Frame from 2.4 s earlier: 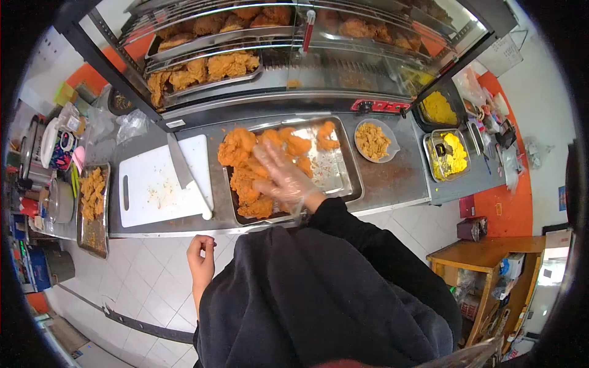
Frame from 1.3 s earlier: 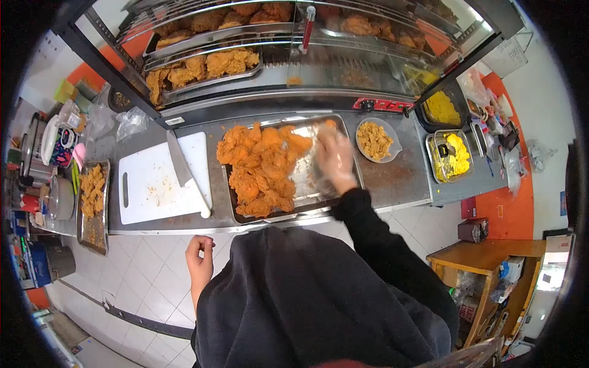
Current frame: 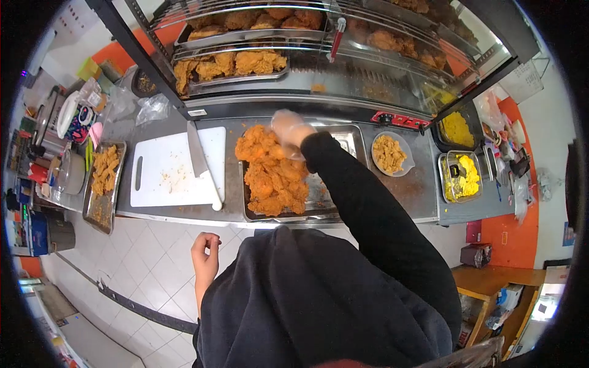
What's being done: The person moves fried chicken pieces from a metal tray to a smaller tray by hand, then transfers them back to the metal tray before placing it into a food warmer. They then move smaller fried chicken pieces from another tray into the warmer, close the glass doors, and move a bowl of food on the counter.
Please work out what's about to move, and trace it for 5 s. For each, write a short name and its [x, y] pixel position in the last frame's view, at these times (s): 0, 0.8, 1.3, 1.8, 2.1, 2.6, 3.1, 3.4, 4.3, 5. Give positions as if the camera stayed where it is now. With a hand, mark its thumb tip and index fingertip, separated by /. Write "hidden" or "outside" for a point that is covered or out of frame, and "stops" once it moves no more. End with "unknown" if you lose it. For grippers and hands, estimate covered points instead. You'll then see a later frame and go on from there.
metal tray of small fried chicken pieces: [104, 186] [104, 186] [104, 186] [104, 186] [104, 186] [101, 189] [129, 203] [151, 200] [178, 200] [187, 195]
left hand: [215, 238]/[217, 241] [219, 231]/[220, 235] [242, 206]/[238, 198] [221, 226]/[217, 219] [146, 242]/[143, 241] [110, 228]/[113, 230] [128, 248]/[129, 244] [144, 243]/[145, 240] [157, 255]/[155, 251] [164, 252]/[164, 249]
right hand: [283, 135]/[275, 130] [290, 149]/[274, 140] [324, 153]/[323, 147] [317, 143]/[318, 133] [238, 153]/[237, 139] [138, 194]/[134, 183] [128, 206]/[126, 191] [149, 201]/[153, 181] [179, 208]/[174, 192] [240, 138]/[244, 123]

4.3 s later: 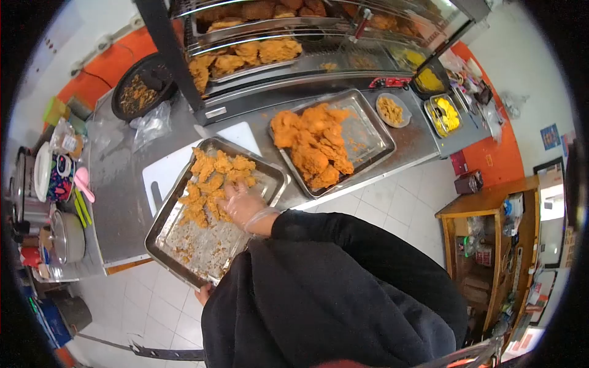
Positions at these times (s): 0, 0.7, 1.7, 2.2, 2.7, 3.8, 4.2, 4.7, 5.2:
metal tray of small fried chicken pieces: [215, 213] [222, 206] [216, 212] [212, 208] [211, 209] [226, 205] stops
handful of small fried chicken pieces: hidden hidden [240, 176] [243, 171] [311, 124] [356, 116] [355, 153] stops
left hand: [208, 285]/[203, 282] [212, 278]/[210, 275] [209, 279]/[208, 278] [210, 272]/[204, 270] [199, 276]/[199, 272] [249, 267]/[246, 263] [247, 267]/[241, 264] [242, 284]/[233, 287] [218, 292]/[210, 293]
right hand: [235, 214]/[222, 200] [297, 116]/[297, 102] [247, 204]/[225, 176] [252, 195]/[242, 164] [326, 150]/[308, 121] [366, 114]/[365, 110] [359, 133]/[353, 122] [292, 145]/[277, 127] [297, 136]/[280, 124]

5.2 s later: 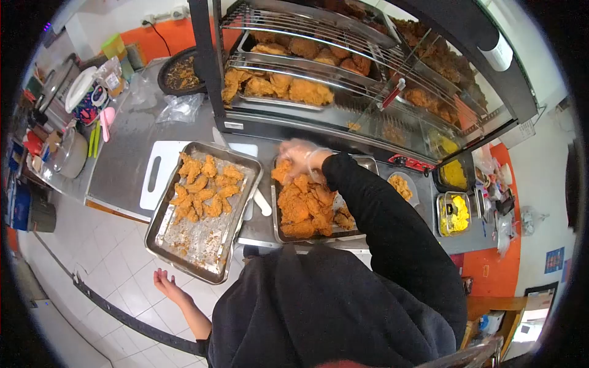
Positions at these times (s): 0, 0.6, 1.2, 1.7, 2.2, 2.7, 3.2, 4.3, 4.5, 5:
large fried chicken piece: [287, 167] [366, 173] [360, 177] [349, 195] [360, 173] stops
handful of small fried chicken pieces: [343, 218] [343, 218] [343, 218] [343, 218] [343, 218] [345, 221] [348, 196] [350, 167] stops
left hand: [161, 274]/[156, 271] [140, 261]/[134, 258] [145, 244]/[138, 239] [147, 246]/[141, 240] [150, 243]/[144, 237] [155, 238]/[148, 233] [151, 241]/[145, 234] [148, 260]/[143, 255] [155, 274]/[149, 270] [178, 295]/[171, 291]
right hand: [291, 179]/[281, 162] [365, 173]/[367, 164] [362, 169]/[367, 168] [357, 192]/[357, 180] [369, 177]/[370, 166] [354, 202]/[370, 194] [349, 192]/[363, 185] [361, 174]/[359, 164] [336, 183]/[336, 174] [298, 223]/[291, 211]

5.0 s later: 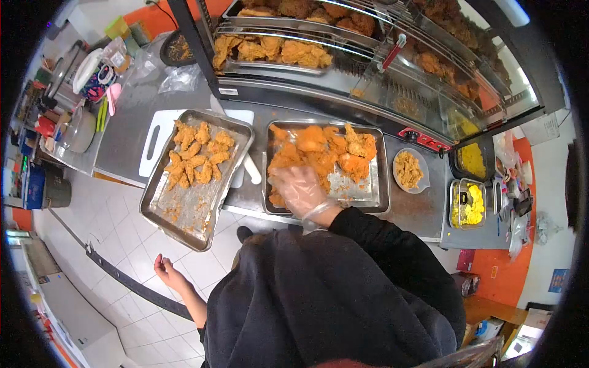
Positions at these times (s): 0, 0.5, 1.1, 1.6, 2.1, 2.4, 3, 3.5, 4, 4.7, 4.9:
fried chicken drumstick: [279, 133] [279, 133] [279, 133] [279, 133] [279, 133] [279, 133] [279, 133] [278, 136] [280, 128] [301, 133] [308, 134]
left hand: [164, 260]/[159, 255] [146, 239]/[142, 233] [146, 226]/[143, 220] [148, 229]/[145, 223] [153, 232]/[150, 226] [154, 231]/[151, 224] [149, 238]/[146, 231] [148, 253]/[145, 247] [152, 257]/[150, 253] [148, 245]/[146, 240] [151, 256]/[148, 252]
right hand: [281, 194]/[275, 180] [283, 208]/[281, 202] [321, 198]/[321, 184] [373, 188]/[376, 175] [359, 193]/[368, 188] [318, 204]/[322, 202] [325, 160]/[324, 157] [276, 135]/[282, 130] [276, 134]/[283, 124] [283, 144]/[274, 144] [286, 143]/[282, 142]

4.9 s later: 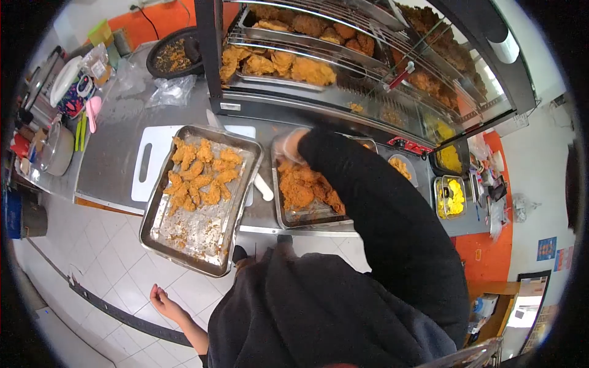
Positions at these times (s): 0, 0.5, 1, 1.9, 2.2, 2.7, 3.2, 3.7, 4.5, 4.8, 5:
fried chicken drumstick: [318, 149] [340, 153] [335, 148] hidden hidden hidden hidden hidden hidden hidden hidden
handful of small fried chicken pieces: [226, 166] [226, 166] [226, 166] [219, 173] [223, 179] [353, 173] [361, 172] [358, 187] stops
handful of small fried chicken pieces: hidden hidden hidden hidden hidden [199, 199] [199, 199] [199, 199] [198, 185] [194, 190] [198, 169]
left hand: [159, 289]/[154, 285] [155, 280]/[151, 275] [151, 253]/[148, 248] [194, 269]/[187, 266] [189, 266]/[182, 261] [188, 267]/[181, 264] [188, 269]/[180, 265] [193, 270]/[186, 268] [191, 269]/[182, 263] stops
right hand: [295, 158]/[289, 157] [345, 165]/[352, 158] [342, 155]/[343, 155] [222, 195]/[218, 178] [231, 203]/[223, 186] [341, 178]/[358, 160] [369, 177]/[372, 163] [215, 222]/[198, 191] [205, 214]/[193, 194] [204, 218]/[190, 198] [213, 213]/[201, 176]

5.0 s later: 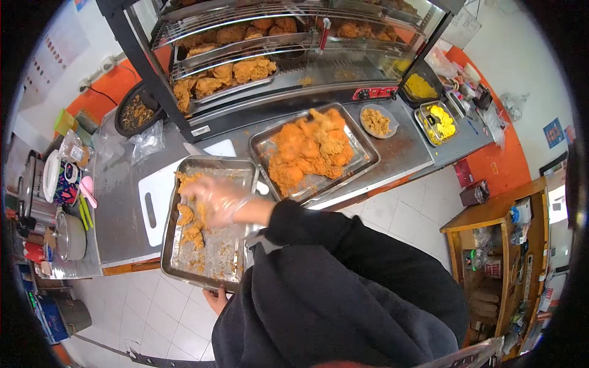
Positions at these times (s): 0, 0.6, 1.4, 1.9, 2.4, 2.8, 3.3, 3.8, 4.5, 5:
metal tray of small fried chicken pieces: [210, 222] [208, 221] [207, 222] [211, 228] [211, 240] [215, 237] [216, 231] stops
handful of small fried chicken pieces: [191, 190] [310, 126] [324, 132] hidden hidden hidden hidden hidden hidden hidden
handful of small fried chicken pieces: [191, 184] [191, 184] [191, 184] [191, 184] [189, 205] [198, 201] [323, 108] [328, 111] [315, 114] [312, 119]
left hand: [221, 285]/[212, 283] [218, 286]/[212, 285] [221, 287]/[216, 286] [227, 290]/[217, 287] [222, 301]/[212, 296] [216, 301]/[208, 295] [220, 298]/[209, 291] [227, 294]/[218, 290] [236, 294]/[224, 288] [233, 295]/[223, 290]
right hand: [214, 218]/[192, 191] [320, 137]/[310, 120] [337, 123]/[339, 121] [279, 139]/[280, 126] [198, 208]/[184, 197] [206, 206]/[197, 195] [323, 117]/[327, 102] [330, 123]/[326, 106] [308, 121]/[310, 122] [236, 176]/[227, 167]

